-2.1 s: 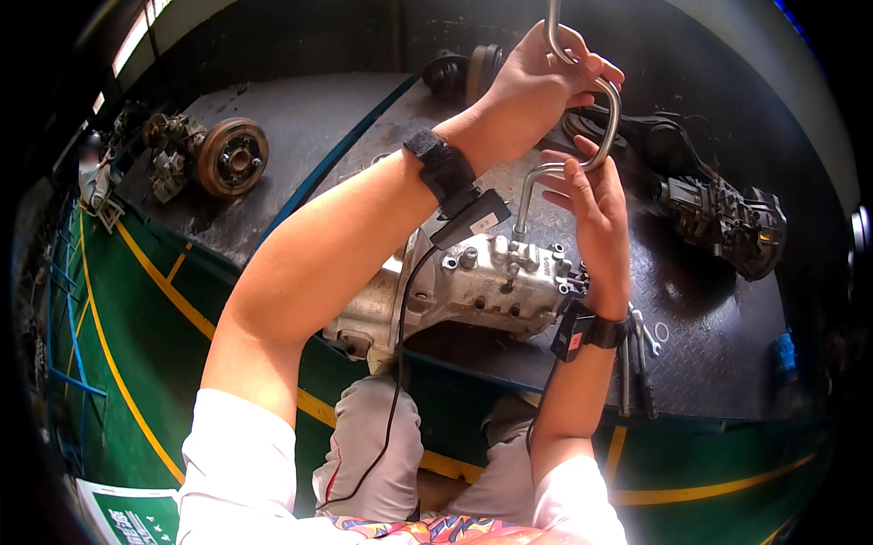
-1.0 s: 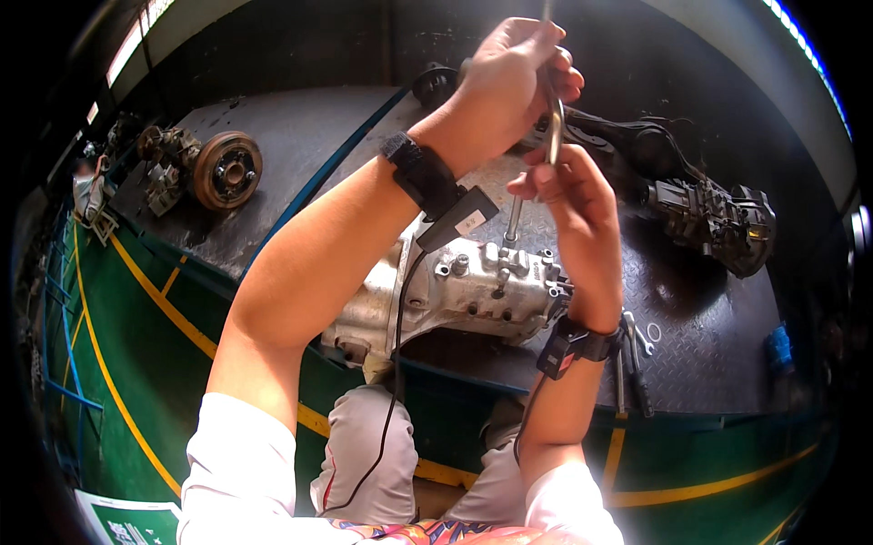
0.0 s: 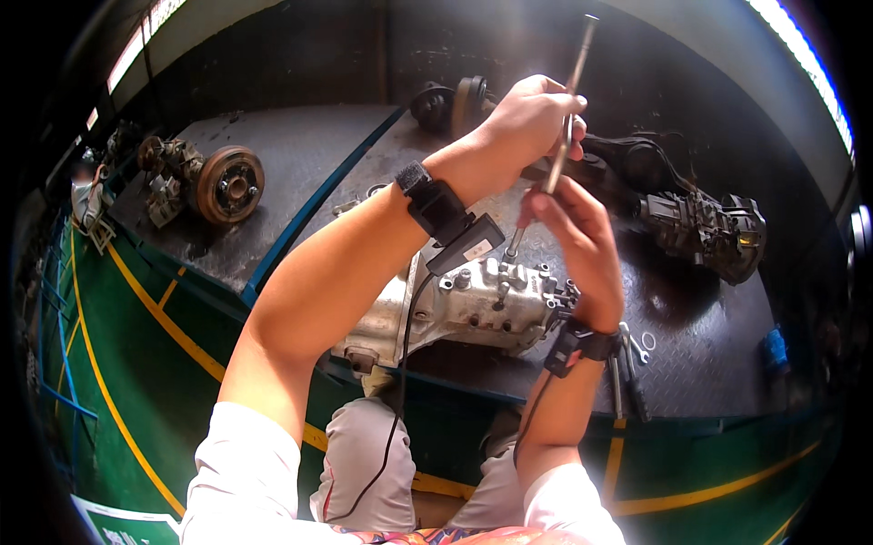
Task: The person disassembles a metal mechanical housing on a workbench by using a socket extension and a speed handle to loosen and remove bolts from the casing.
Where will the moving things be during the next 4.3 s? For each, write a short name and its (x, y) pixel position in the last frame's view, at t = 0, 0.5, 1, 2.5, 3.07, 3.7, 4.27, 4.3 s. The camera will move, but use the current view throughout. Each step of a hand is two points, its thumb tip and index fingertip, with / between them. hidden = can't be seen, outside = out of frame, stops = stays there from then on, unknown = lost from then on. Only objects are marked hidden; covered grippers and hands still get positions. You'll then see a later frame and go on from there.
chrome speed handle with socket: (563, 147) (559, 162) (565, 147) (608, 167) (510, 164) (531, 154) (599, 148) (604, 151)
left hand: (581, 101)/(576, 107) (618, 140)/(616, 137) (625, 144)/(616, 137) (584, 80)/(599, 101) (573, 86)/(569, 69) (572, 87)/(575, 124) (591, 105)/(584, 91) (595, 112)/(589, 99)
right hand: (535, 197)/(525, 190) (556, 168)/(550, 153) (545, 171)/(536, 157) (492, 253)/(505, 247) (498, 251)/(503, 249) (501, 248)/(503, 245) (588, 161)/(590, 151) (590, 163)/(596, 150)

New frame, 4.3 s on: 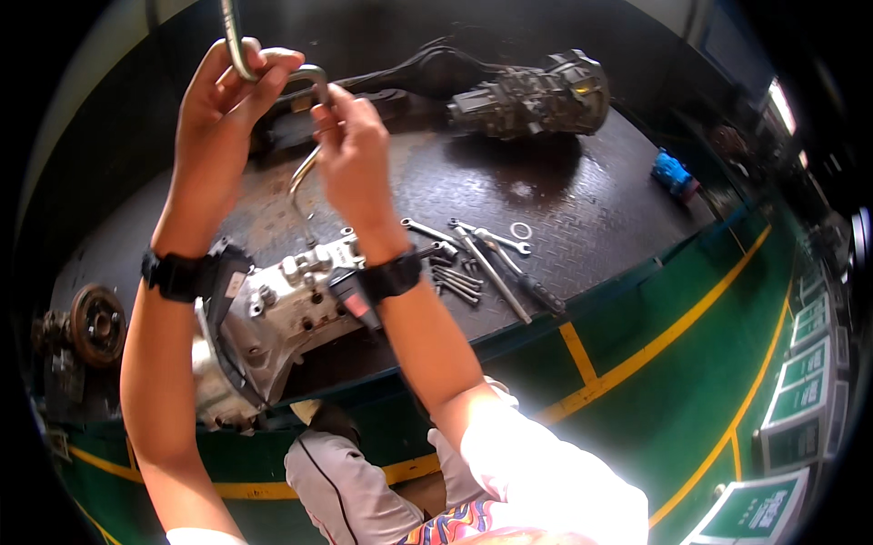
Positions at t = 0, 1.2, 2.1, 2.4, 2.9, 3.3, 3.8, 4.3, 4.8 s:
chrome speed handle with socket: (321, 90) (293, 119) (289, 126) (291, 125) (339, 109) (341, 95) (344, 91) (351, 85) (283, 124)
left hand: (275, 64)/(265, 56) (273, 72)/(296, 73) (268, 65)/(298, 91) (274, 66)/(280, 102) (305, 86)/(328, 86) (327, 93)/(334, 76) (340, 99)/(341, 79) (360, 121)/(360, 107) (287, 114)/(285, 107)
right hand: (322, 110)/(325, 93) (290, 142)/(274, 132) (303, 172)/(296, 172) (312, 225)/(325, 224) (315, 239)/(317, 233) (310, 241)/(313, 234) (311, 240)/(315, 216) (289, 195)/(303, 188) (317, 194)/(302, 187)

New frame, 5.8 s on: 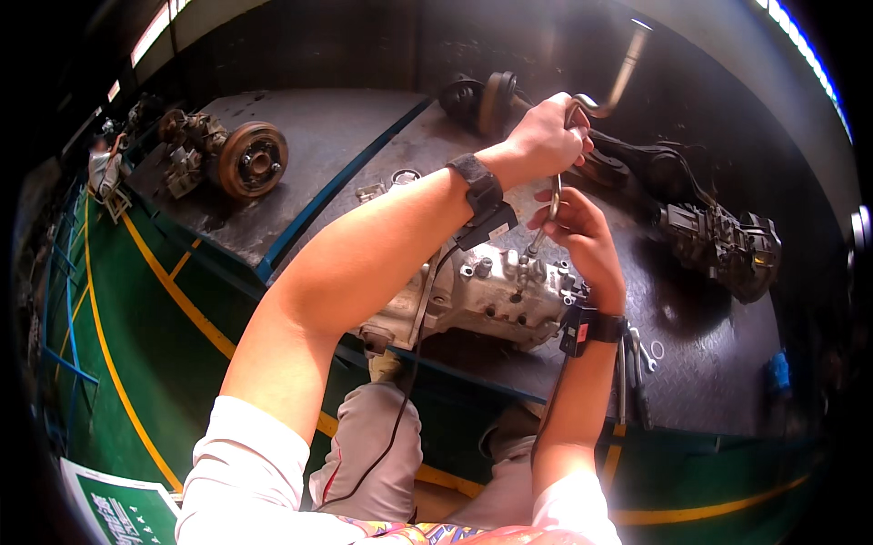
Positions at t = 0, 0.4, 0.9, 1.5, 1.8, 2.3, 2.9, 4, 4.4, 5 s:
chrome speed handle with socket: (562, 153) (613, 148) (571, 156) (576, 177) (626, 154) (592, 164) (567, 166) (582, 151) (564, 120) (585, 142)
dark steel bolt: hidden hidden hidden hidden hidden hidden hidden hidden (541, 243) (595, 325)
left hand: (587, 129)/(586, 127) (628, 163)/(626, 165) (611, 139)/(606, 142) (614, 141)/(616, 149) (647, 165)/(628, 184) (632, 144)/(618, 151) (606, 120)/(605, 134) (599, 96)/(606, 138) (570, 43)/(582, 77) (562, 23)/(553, 66)
right hand: (548, 229)/(538, 200) (553, 198)/(558, 189) (554, 227)/(550, 221) (551, 244)/(539, 234) (552, 194)/(545, 196) (559, 214)/(552, 213) (534, 236)/(527, 227) (528, 234)/(531, 237) (541, 222)/(544, 212) (595, 320)/(599, 312)

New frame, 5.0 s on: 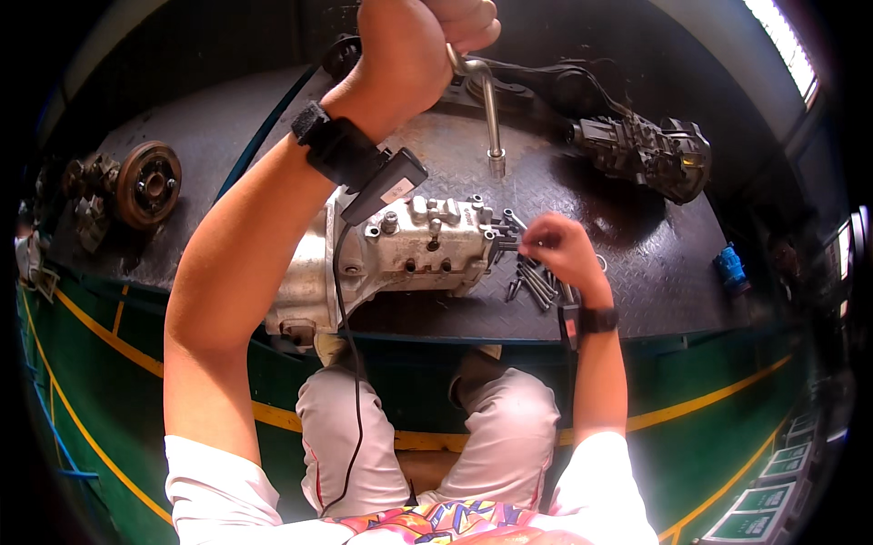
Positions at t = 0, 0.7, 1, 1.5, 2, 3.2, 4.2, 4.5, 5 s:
chrome speed handle with socket: (467, 65) (469, 76) (465, 79) (437, 46) (428, 70) (452, 81) (442, 92) (435, 66) (453, 49)
dark steel bolt: (525, 255) (538, 297) (544, 290) hidden hidden hidden hidden hidden hidden
left hand: outside outside/(471, 11) outside/(472, 13) outside/(440, 7) outside/(445, 40) (466, 22)/(468, 42) (517, 24)/(474, 36) (466, 11)/(454, 21) outside
right hand: (524, 249)/(526, 240) (537, 301)/(539, 290) (545, 294)/(545, 281) (470, 166)/(473, 128) (397, 190)/(396, 190) (405, 127)/(418, 94) (407, 133)/(399, 117) (407, 128)/(403, 107) (446, 102)/(427, 112)

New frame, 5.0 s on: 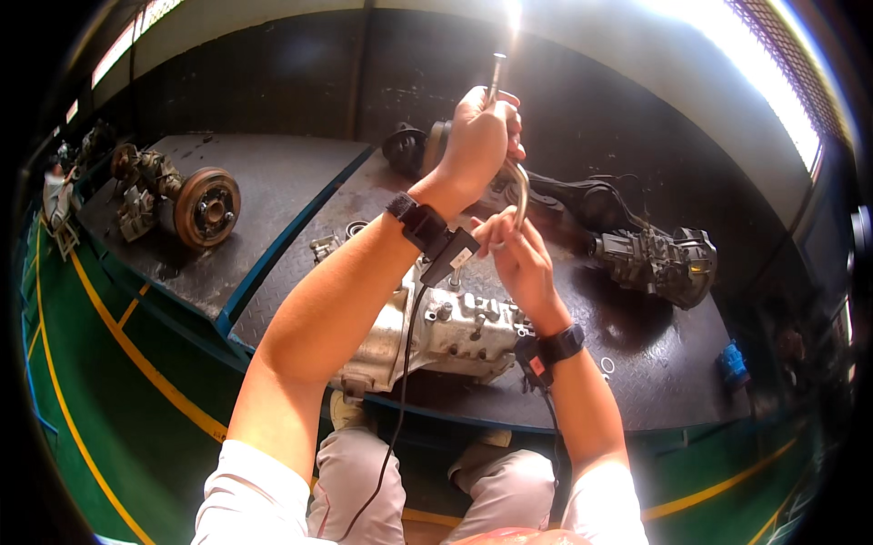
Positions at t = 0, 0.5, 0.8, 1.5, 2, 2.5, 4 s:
chrome speed handle with socket: (520, 177) (512, 202) (497, 197) (548, 192) (513, 194) (543, 186) (489, 218)
left hand: (513, 113)/(515, 110) (573, 152)/(557, 164) (546, 146)/(535, 140) (547, 117)/(528, 120) (581, 169)/(547, 138) (562, 154)/(551, 168) (533, 182)/(545, 186)
right hand: (508, 220)/(492, 226) (468, 219)/(464, 214) (487, 248)/(476, 237) (487, 235)/(465, 235) (481, 233)/(480, 221) (483, 222)/(469, 225) (463, 226)/(454, 237)

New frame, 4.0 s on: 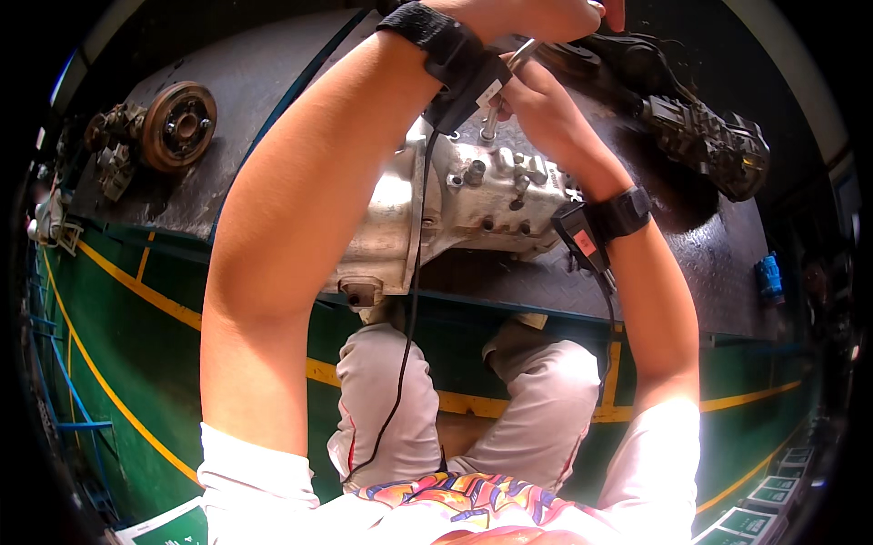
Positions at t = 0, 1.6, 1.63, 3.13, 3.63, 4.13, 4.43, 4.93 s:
chrome speed handle with socket: (525, 49) (558, 53) (560, 54) (545, 55) (558, 53) (519, 45) outside outside
right hand: (488, 60)/(477, 77) (521, 41)/(490, 49) (524, 42)/(489, 48) (494, 65)/(476, 62) (528, 66)/(524, 76) (461, 136)/(480, 140) (471, 131)/(477, 126) (466, 139)/(471, 138)

